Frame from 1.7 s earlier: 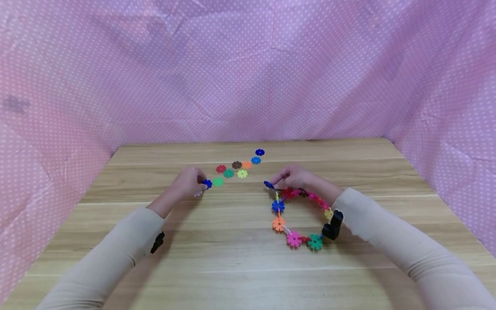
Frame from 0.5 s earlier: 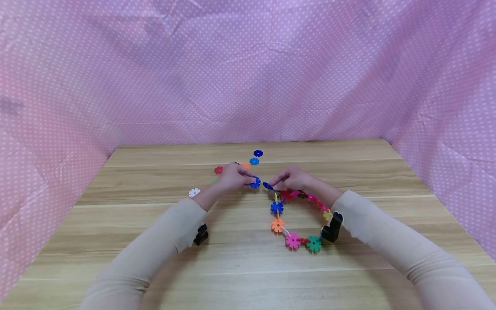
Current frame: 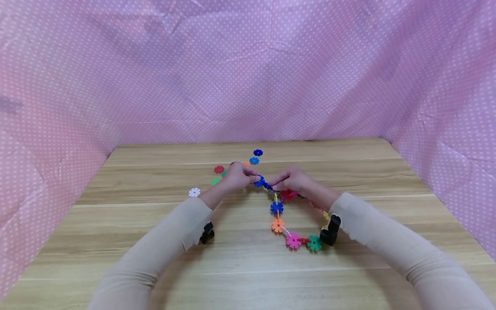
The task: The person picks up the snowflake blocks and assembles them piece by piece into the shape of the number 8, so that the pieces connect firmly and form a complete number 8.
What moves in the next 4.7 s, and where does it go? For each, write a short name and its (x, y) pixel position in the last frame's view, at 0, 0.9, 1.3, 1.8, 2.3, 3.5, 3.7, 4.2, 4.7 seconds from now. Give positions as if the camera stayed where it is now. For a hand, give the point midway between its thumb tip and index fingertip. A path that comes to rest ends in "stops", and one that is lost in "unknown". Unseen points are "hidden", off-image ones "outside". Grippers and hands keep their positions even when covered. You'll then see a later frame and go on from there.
multicolored snowflake block ring assembly: (301, 218) (297, 223) (296, 223) (289, 221) (289, 225) (293, 222) stops
blue snowflake block: (259, 181) (262, 181) (264, 181) (264, 175) stops
white snowflake block: (195, 192) (195, 192) (195, 192) (195, 192) (195, 192) (195, 190) (200, 189) (230, 179) (257, 176)
left hand: (258, 179) (262, 178) (265, 177) (261, 173) (260, 176) (193, 193) (197, 190) (228, 179) (254, 175)
right hand: (270, 188) (271, 189) (272, 188) (272, 183) (263, 174) (268, 174) stops

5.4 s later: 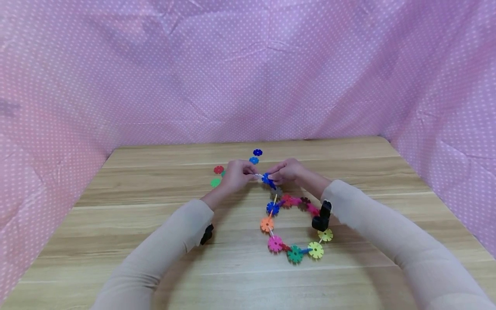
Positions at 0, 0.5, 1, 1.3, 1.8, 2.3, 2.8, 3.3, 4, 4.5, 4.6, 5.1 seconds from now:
multicolored snowflake block ring assembly: (295, 226) (301, 225) (298, 226) (296, 227) (296, 225) (296, 226) (297, 227) (297, 227) (297, 229) (293, 229) (288, 230) (266, 242)
blue snowflake block: (267, 178) (267, 179) (268, 178) (267, 179) (269, 177) (270, 178) (270, 178) (271, 180) (270, 181) (271, 182) (271, 181) (271, 189)
light green snowflake block: (215, 183) (215, 183) (215, 183) (215, 183) (216, 183) (217, 183) (219, 183) (245, 178) (255, 175) (258, 174) (258, 173) (260, 178)
left hand: (256, 177) (259, 178) (261, 176) (261, 176) (235, 175) (215, 185) (215, 185) (241, 176) (253, 172) (255, 171) (255, 170) (257, 176)

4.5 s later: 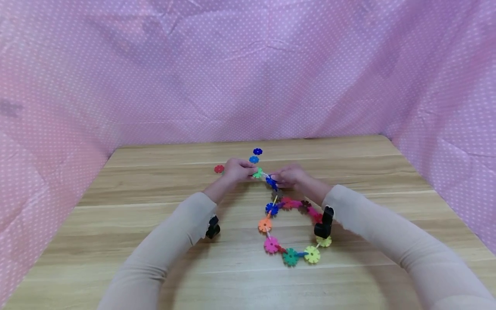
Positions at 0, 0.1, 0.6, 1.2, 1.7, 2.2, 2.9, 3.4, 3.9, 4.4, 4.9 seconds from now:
multicolored snowflake block ring assembly: (293, 228) (289, 229) (267, 241) (269, 237) stops
blue snowflake block: (271, 181) (271, 181) (271, 188) (275, 186) (277, 187) (277, 188) (277, 188) (277, 189) (277, 189) (279, 189) (282, 189)
white snowflake block: (265, 176) (266, 175) (266, 182) (270, 180) (271, 181) (271, 181) (271, 181) (272, 182) (273, 182) (274, 183) (277, 183)
light green snowflake block: (258, 173) (259, 173) (260, 177) (264, 176) (265, 176) (265, 176) (265, 177) (265, 177) (267, 178) (268, 179) (272, 178)
red snowflake block: (219, 169) (219, 169) (219, 169) (219, 169) (220, 169) (220, 168) (231, 169) (256, 176) (260, 175) (261, 175) (265, 175)
left hand: (256, 170) (256, 169) (257, 175) (259, 173) (220, 168) (218, 169) (228, 171) (254, 177) (258, 176) (257, 175) (228, 171)

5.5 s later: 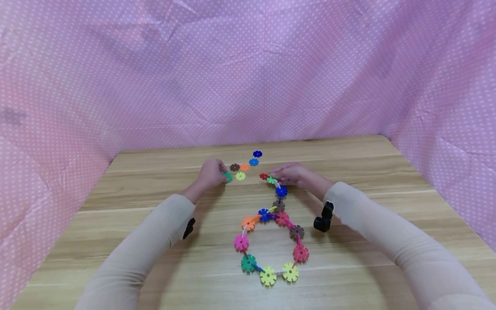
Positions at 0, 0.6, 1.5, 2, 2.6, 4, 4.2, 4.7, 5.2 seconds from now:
multicolored snowflake block ring assembly: (270, 239) (270, 240) (270, 242) (271, 242) (246, 238) (235, 232) stops
blue snowflake block: (281, 191) (280, 192) (280, 195) (280, 195) (273, 198) (274, 203) stops
white snowflake block: (277, 184) (275, 185) (275, 188) (276, 188) (272, 190) (275, 195) stops
light green snowflake block: (271, 180) (270, 181) (270, 184) (270, 183) (269, 183) (276, 187) stops
teal green snowflake block: (228, 177) (249, 177) (254, 179) (256, 180) (258, 174) (264, 176) stops
yellow snowflake block: (240, 176) hidden hidden hidden hidden (242, 175) (245, 175) (255, 176) (257, 175)
left hand: (225, 178) (245, 175) (251, 177) (253, 178) (256, 173) (238, 177) (241, 177) (252, 176) (252, 175)

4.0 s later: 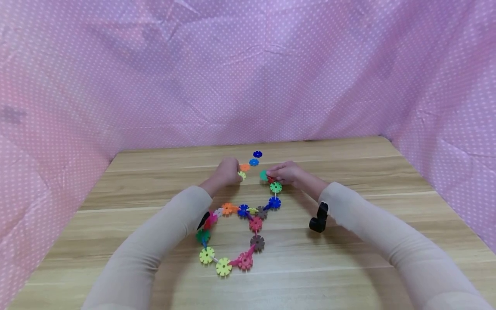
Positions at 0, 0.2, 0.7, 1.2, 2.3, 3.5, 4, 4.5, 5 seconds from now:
white snowflake block: (275, 195) (275, 196) (275, 197) (275, 198) (275, 200) (280, 204) stops
light green snowflake block: (276, 188) (276, 188) (275, 189) (276, 190) (277, 192) (281, 196) stops
red snowflake block: (271, 179) (271, 180) (271, 180) (272, 181) (273, 183) (278, 187) stops
teal green snowflake block: (264, 177) (264, 177) (264, 177) (265, 178) (267, 179) (272, 182) stops
yellow snowflake block: (242, 175) (245, 175) (255, 176) (257, 175) (261, 175) (266, 178) stops
brown snowflake block: hidden hidden hidden hidden hidden hidden (236, 171) (251, 177) (257, 177)
left hand: (238, 177) (242, 177) (252, 176) (253, 176) (257, 178) (239, 166) (234, 171) (247, 176) (253, 178)

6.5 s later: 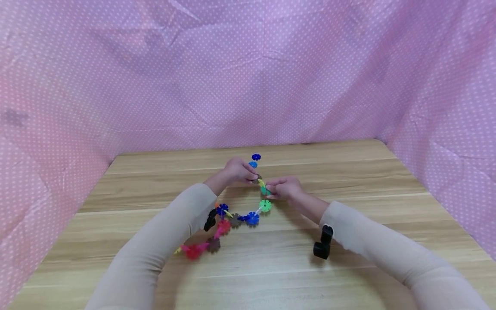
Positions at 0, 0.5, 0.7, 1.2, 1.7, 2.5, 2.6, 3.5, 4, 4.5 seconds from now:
orange snowflake block: (245, 170) (245, 170) (245, 170) (245, 170) (245, 170) (244, 169) (244, 169) (250, 178) (254, 180) (256, 179)
left hand: (255, 179) (256, 180) (252, 175) (240, 170) (240, 165) (239, 167) (239, 169) (247, 179) (252, 182) (255, 181)
right hand: (266, 187) (259, 179) stops

